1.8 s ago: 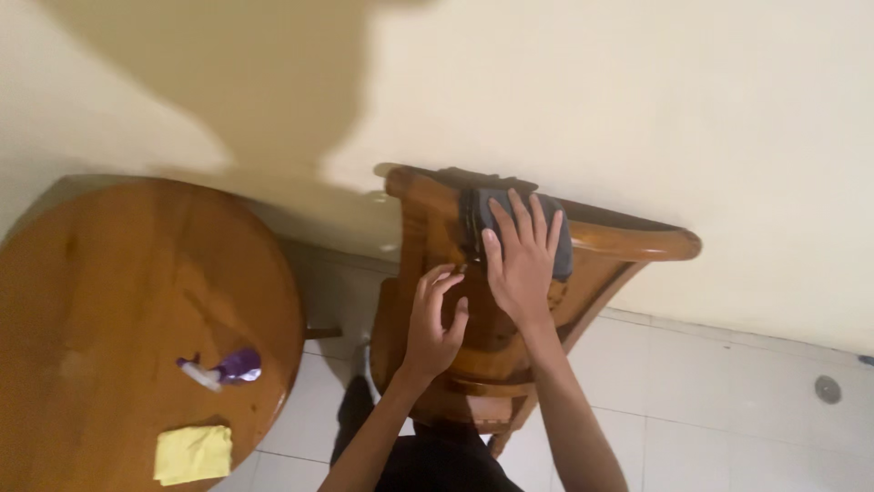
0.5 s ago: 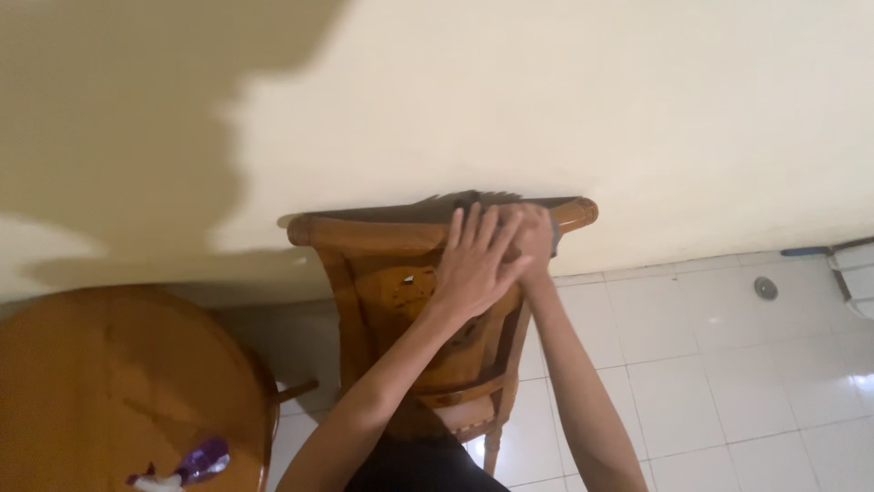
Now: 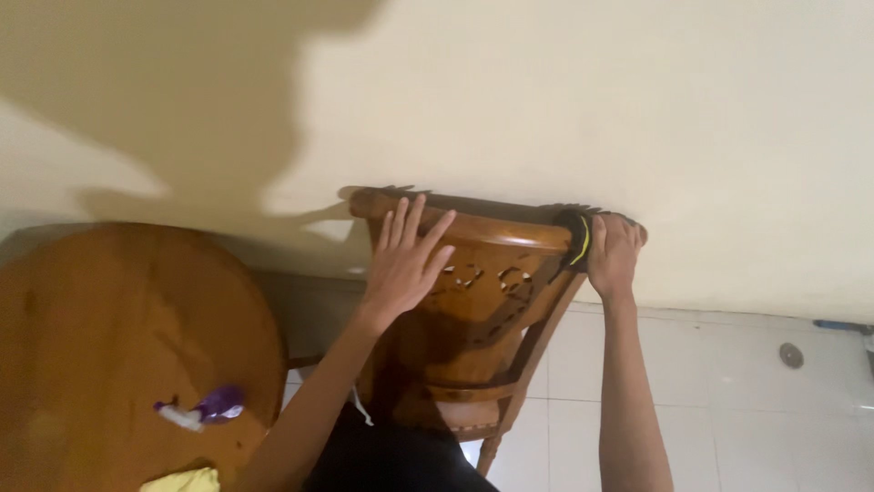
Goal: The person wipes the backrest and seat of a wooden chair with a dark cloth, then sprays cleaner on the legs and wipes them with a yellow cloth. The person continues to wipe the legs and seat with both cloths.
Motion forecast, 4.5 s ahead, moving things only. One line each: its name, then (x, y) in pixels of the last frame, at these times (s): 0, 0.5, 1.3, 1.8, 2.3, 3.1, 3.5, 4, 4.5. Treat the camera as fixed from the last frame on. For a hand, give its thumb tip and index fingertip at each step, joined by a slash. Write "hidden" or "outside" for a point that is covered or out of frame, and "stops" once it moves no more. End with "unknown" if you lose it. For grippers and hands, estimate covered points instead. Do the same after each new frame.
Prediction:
dark grey cloth with yellow lining: (595, 241) (552, 224) (453, 210) (549, 226) (615, 230) (503, 224) (481, 220) (562, 225) (602, 213)
left hand: (451, 249)/(451, 210) (392, 275)/(378, 238) (389, 237)/(380, 204) (440, 209)/(429, 187) (446, 213)/(434, 192) (421, 239)/(441, 193) (434, 229)/(455, 200) (521, 214)/(525, 203) (518, 200)/(503, 205)
right hand: (599, 221)/(593, 223) (543, 222)/(546, 206) (408, 198)/(431, 192) (532, 198)/(541, 220) (612, 204)/(603, 209) (468, 197)/(486, 198) (442, 219)/(449, 211) (530, 209)/(533, 213) (608, 218)/(603, 198)

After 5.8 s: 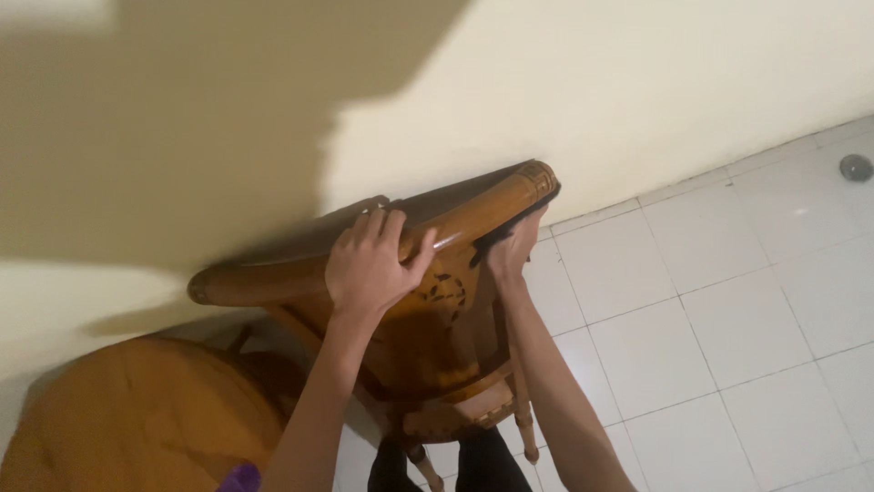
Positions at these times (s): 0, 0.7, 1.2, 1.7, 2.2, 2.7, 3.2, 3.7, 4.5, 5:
dark grey cloth with yellow lining: (516, 221) (516, 321) (503, 253) (512, 279) (525, 335) (530, 246) (537, 201) (533, 273) (526, 306) (527, 260)
left hand: (426, 230)/(396, 224) (433, 283)/(431, 263) (457, 402)/(430, 351) (447, 381)/(436, 327) (456, 385)/(442, 323) (452, 377)/(443, 322) (449, 375)/(440, 320) (454, 385)/(442, 322) (455, 371)/(442, 304) (462, 379)/(447, 309)
right hand: (513, 212)/(521, 182) (519, 327)/(520, 292) (508, 237)/(533, 211) (510, 277)/(535, 251) (527, 340)/(541, 316) (541, 242)/(544, 222) (549, 194)/(543, 181) (546, 269)/(533, 261) (530, 306)/(545, 281) (504, 265)/(507, 230)

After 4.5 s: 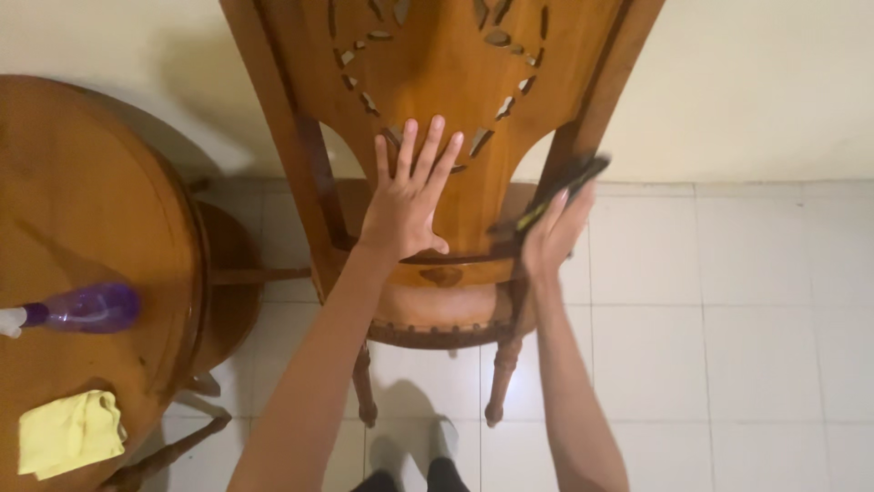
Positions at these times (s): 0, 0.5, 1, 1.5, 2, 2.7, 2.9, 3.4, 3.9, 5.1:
dark grey cloth with yellow lining: (557, 195) (585, 101) (496, 234) (549, 139) (506, 138) (418, 161) (457, 224) (495, 140) (535, 231) (483, 260)
left hand: (447, 253)/(456, 137) (454, 262)/(461, 143) (458, 291)/(413, 233) (461, 312)/(424, 237) (461, 315)/(404, 237) (457, 301)/(399, 235) (455, 294)/(394, 227) (451, 288)/(388, 212) (458, 269)/(390, 194) (363, 259)/(336, 232)
right hand: (564, 191)/(590, 169) (553, 101)/(569, 50) (473, 247)/(477, 212) (511, 141)/(540, 95) (468, 148)/(481, 97) (388, 186)/(372, 146) (429, 240)/(426, 204) (437, 145)/(484, 91) (540, 246)/(526, 222) (458, 271)/(462, 237)

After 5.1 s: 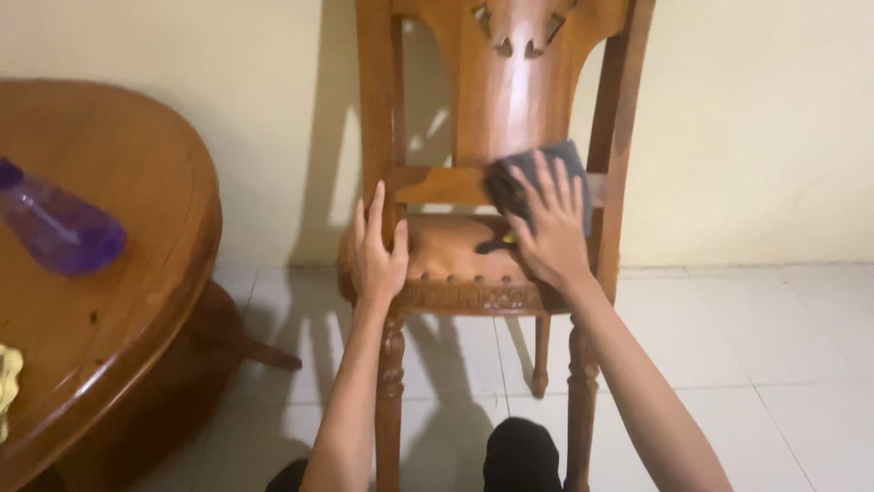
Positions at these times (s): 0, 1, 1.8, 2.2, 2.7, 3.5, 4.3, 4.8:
dark grey cloth with yellow lining: (539, 191) (447, 197) (606, 94) (612, 152) (400, 191) (388, 109) (398, 216) (384, 96)
left hand: (404, 221)/(379, 181) (402, 229)/(346, 191) (400, 226)/(360, 189) (394, 223)/(357, 187) (395, 224)/(340, 195) (362, 228)/(335, 197) (417, 204)/(361, 191) (399, 77)/(361, 38)
right hand: (512, 214)/(515, 166) (410, 224)/(405, 181) (595, 90)/(645, 52) (619, 151)/(616, 139) (348, 211)/(360, 159) (338, 120)/(357, 56) (526, 167)/(540, 127) (515, 157)/(527, 119)

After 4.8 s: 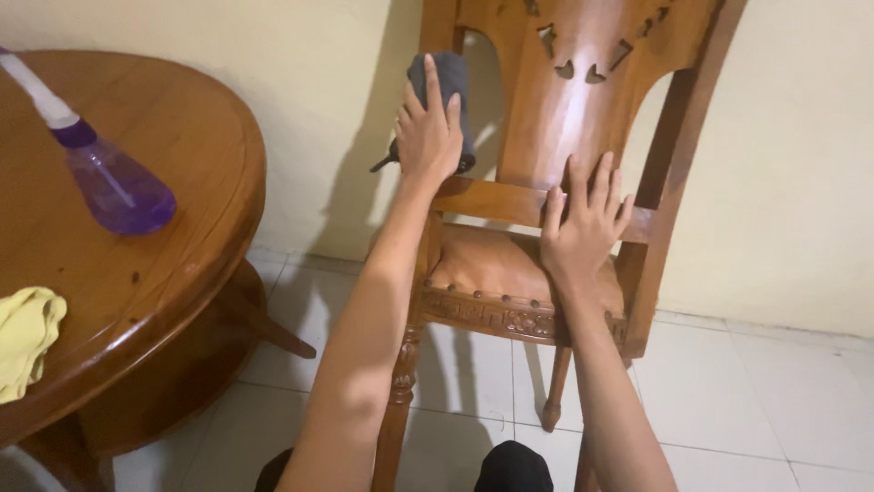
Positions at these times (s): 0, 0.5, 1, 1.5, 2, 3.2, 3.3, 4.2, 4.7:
dark grey cloth with yellow lining: (437, 115) (423, 239) (422, 233) (425, 168) (416, 235) (423, 132) (427, 149) (525, 200) (552, 211)
left hand: (454, 99)/(425, 58) (435, 243)/(411, 204) (432, 230)/(418, 192) (435, 160)/(416, 124) (430, 247)/(426, 212) (443, 135)/(422, 95) (445, 153)/(418, 110) (571, 217)/(548, 166) (498, 189)/(487, 147)
right hand: (556, 190)/(574, 155) (555, 193)/(573, 160) (558, 189)/(573, 158) (557, 187)/(573, 155) (559, 190)/(576, 161) (551, 196)/(568, 167) (552, 196)/(568, 167) (640, 211)/(646, 195) (549, 214)/(570, 177)

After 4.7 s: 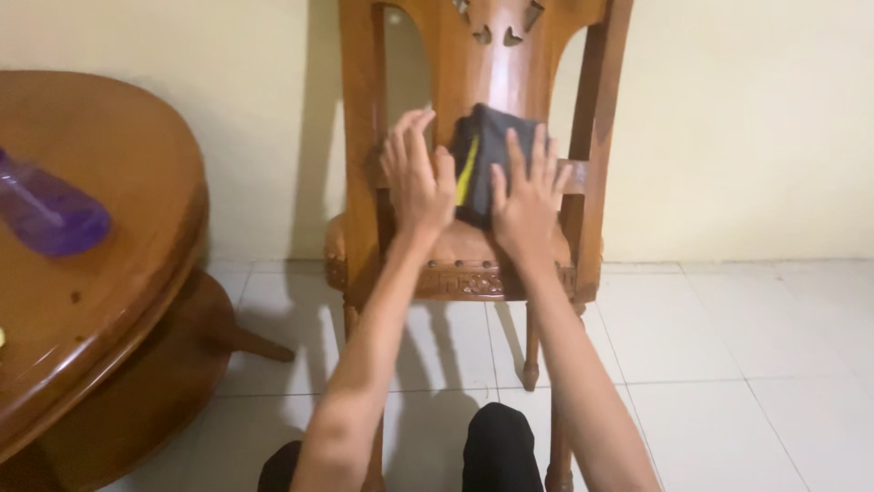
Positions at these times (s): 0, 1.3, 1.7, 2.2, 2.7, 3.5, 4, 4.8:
dark grey cloth with yellow lining: (498, 167) (591, 144) (604, 44) (596, 168) (589, 276) (570, 297) (407, 277) (495, 289)
left hand: (443, 150)/(426, 110) (449, 149)/(434, 124) (451, 149)/(434, 124) (457, 152)/(435, 118) (438, 245)/(418, 196) (432, 311)/(384, 265) (398, 300)/(351, 267) (404, 313)/(368, 281)
right hand: (495, 169)/(511, 132) (595, 155)/(608, 122) (594, 63)/(632, 9) (598, 193)/(617, 162) (585, 286)/(609, 257) (560, 311)/(570, 279) (382, 312)/(376, 280) (515, 296)/(497, 278)

